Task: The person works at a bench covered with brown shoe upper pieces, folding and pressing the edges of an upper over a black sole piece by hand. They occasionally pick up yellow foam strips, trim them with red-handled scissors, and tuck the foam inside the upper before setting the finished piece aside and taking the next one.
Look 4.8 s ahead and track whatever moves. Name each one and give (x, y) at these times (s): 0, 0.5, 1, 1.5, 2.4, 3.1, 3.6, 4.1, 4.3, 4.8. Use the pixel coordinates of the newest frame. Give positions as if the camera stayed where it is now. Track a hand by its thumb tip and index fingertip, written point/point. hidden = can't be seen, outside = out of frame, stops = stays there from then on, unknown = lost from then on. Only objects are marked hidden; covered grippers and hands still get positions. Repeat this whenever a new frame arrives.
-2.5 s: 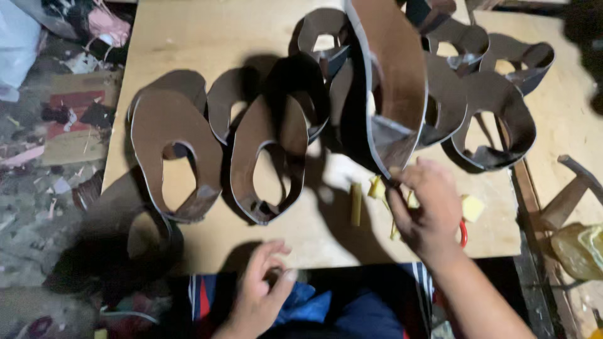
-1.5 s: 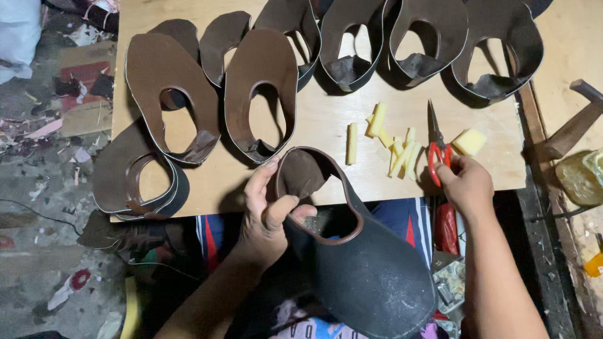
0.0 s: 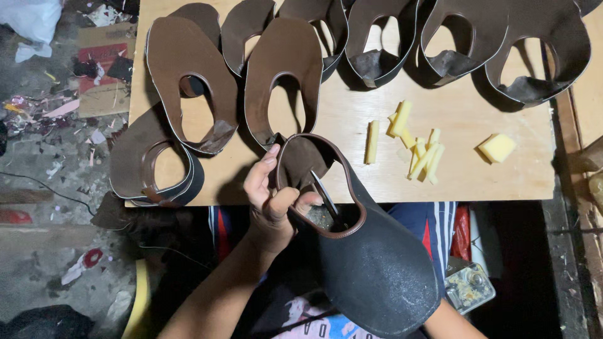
black shoe upper with brown lining: (358, 240) (264, 133) (311, 149) (269, 213) (276, 202) (281, 201) (291, 206) (289, 214) (309, 229) (302, 228)
red-handled scissors: (327, 200) (465, 157) (465, 146) stops
yellow foam strip: (371, 142) (371, 142) (371, 142) (371, 142) (340, 180) (329, 171) (329, 184) (326, 174) hidden hidden
left hand: (321, 197)/(292, 189) (300, 186)/(280, 173) (334, 225)/(322, 192) (328, 204)/(328, 185) (327, 175)/(326, 154) (332, 177)/(331, 152) (332, 188)/(330, 166) (319, 205)/(319, 184) (323, 189)/(323, 175) (323, 192)/(331, 180)
right hand: (359, 265)/(360, 241) (456, 177)/(477, 174) (376, 186)/(375, 170) (339, 197)/(342, 191) (344, 185)/(346, 187) (331, 183)/(342, 179) (331, 171)/(349, 157) (334, 180)/(348, 177) (328, 191)/(339, 185) (330, 189)/(343, 185)

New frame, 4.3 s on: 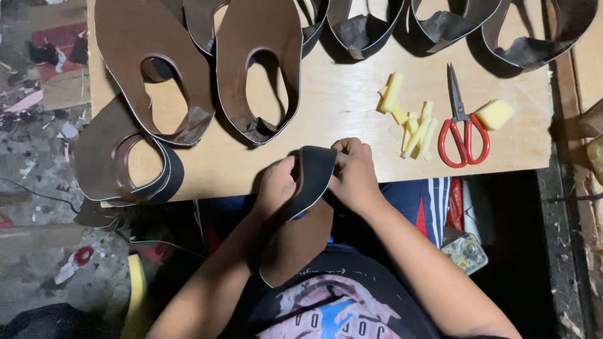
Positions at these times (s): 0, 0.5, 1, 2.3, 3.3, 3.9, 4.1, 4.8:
black shoe upper with brown lining: (301, 215) (294, 214) (304, 223) (263, 173) (276, 201) (316, 223) (323, 216) (281, 233)
left hand: (313, 173)/(312, 158) (314, 176)/(321, 163) (315, 179)/(324, 178) (308, 165)/(304, 163) (309, 188)/(307, 173) (301, 178)/(307, 169) (309, 193)/(316, 178) (315, 226)/(324, 210)
right hand: (319, 174)/(330, 167) (321, 171)/(334, 166) (328, 178)/(329, 167) (311, 158)/(309, 149) (318, 155)/(330, 135) (328, 178)/(327, 166) (325, 188)/(319, 176) (337, 174)/(341, 175)

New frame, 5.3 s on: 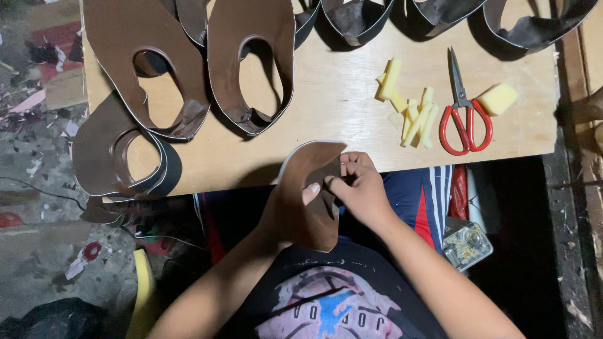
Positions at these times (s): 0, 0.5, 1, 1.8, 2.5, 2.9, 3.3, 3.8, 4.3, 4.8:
black shoe upper with brown lining: (309, 196) (283, 210) (303, 195) (317, 218) (301, 207) (302, 234) (314, 227) (307, 231) (301, 233) (299, 234)
left hand: (315, 186)/(327, 173) (320, 191)/(330, 177) (315, 190)/(316, 158) (316, 189)/(323, 192) (320, 194)/(329, 182) (295, 163)/(302, 153) (308, 164)/(314, 158) (289, 156)/(300, 152) (290, 156)/(300, 151) (297, 161)/(306, 155)
right hand: (330, 181)/(333, 180) (323, 186)/(324, 183) (326, 179)/(341, 181) (326, 183)/(344, 184) (325, 176)/(331, 178) (325, 178)/(333, 164) (327, 166)/(337, 166) (318, 190)/(329, 181) (308, 196)/(299, 184) (307, 195)/(299, 184)

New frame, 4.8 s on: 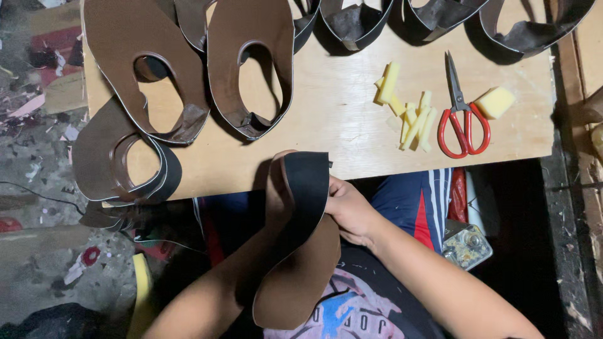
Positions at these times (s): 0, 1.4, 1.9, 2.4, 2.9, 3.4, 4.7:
black shoe upper with brown lining: (299, 237) (308, 234) (322, 234) (315, 228) (277, 211) (301, 224) (307, 221)
left hand: (297, 164)/(305, 158) (308, 173)/(312, 169) (315, 176)/(318, 171) (313, 176)/(319, 172) (318, 178)/(322, 162) (320, 184)/(322, 169) (321, 190)/(328, 173)
right hand: (307, 198)/(299, 188) (322, 196)/(325, 184) (325, 186)/(335, 182) (322, 192)/(341, 174) (328, 186)/(337, 175) (326, 182)/(337, 178) (321, 183)/(336, 178)

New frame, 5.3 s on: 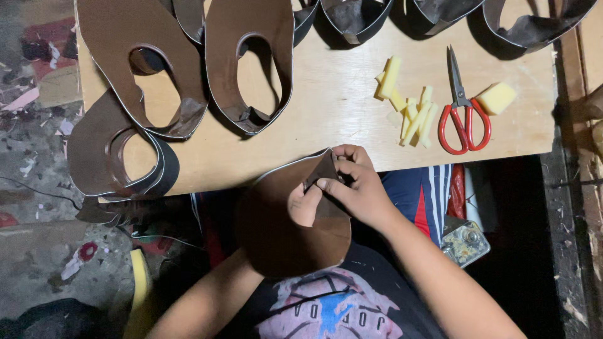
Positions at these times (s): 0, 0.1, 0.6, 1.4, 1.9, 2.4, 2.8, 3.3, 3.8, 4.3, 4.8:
black shoe upper with brown lining: (294, 215) (306, 222) (316, 217) (322, 234) (312, 246) (313, 245) (322, 245) (319, 238) (311, 229) (306, 238) (323, 247)
left hand: (322, 183)/(323, 168) (323, 196)/(324, 173) (326, 194)/(326, 175) (314, 178)/(328, 173) (313, 178)/(310, 170) (300, 173)/(309, 176) (311, 174)/(318, 181) (327, 186)/(328, 177) (319, 177)/(328, 173) (320, 179)/(331, 170) (326, 188)/(321, 176)
right hand: (324, 185)/(326, 176) (322, 184)/(326, 176) (330, 174)/(345, 177) (328, 179)/(336, 153) (332, 189)/(343, 182) (328, 197)/(331, 188) (333, 189)/(342, 181) (336, 182)/(344, 177) (324, 191)/(333, 181) (338, 177)/(336, 177) (337, 194)/(350, 186)

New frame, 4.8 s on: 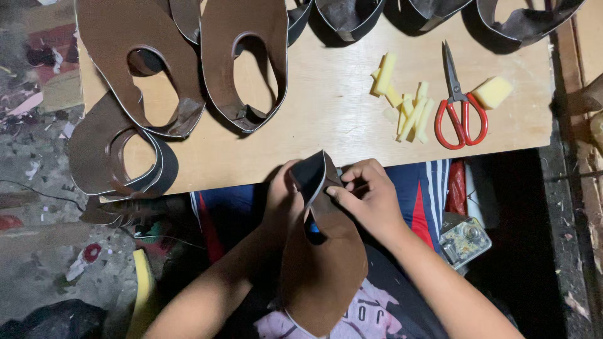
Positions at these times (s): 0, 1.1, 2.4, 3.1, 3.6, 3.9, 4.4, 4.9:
black shoe upper with brown lining: (322, 243) (335, 248) (334, 246) (340, 244) (336, 194) (366, 74) (386, 122) (383, 196)
left hand: (323, 185)/(318, 173) (323, 184)/(322, 176) (320, 180)/(317, 171) (320, 181)/(319, 170) (313, 166)/(327, 159) (328, 168)/(325, 144) (310, 151)/(300, 127) (318, 193)/(330, 152)
right hand: (335, 191)/(348, 183) (337, 181)/(341, 171) (334, 190)/(343, 186) (339, 179)/(350, 170) (348, 171)/(342, 174) (349, 155)/(342, 148) (348, 146)/(346, 140) (352, 168)/(352, 154)

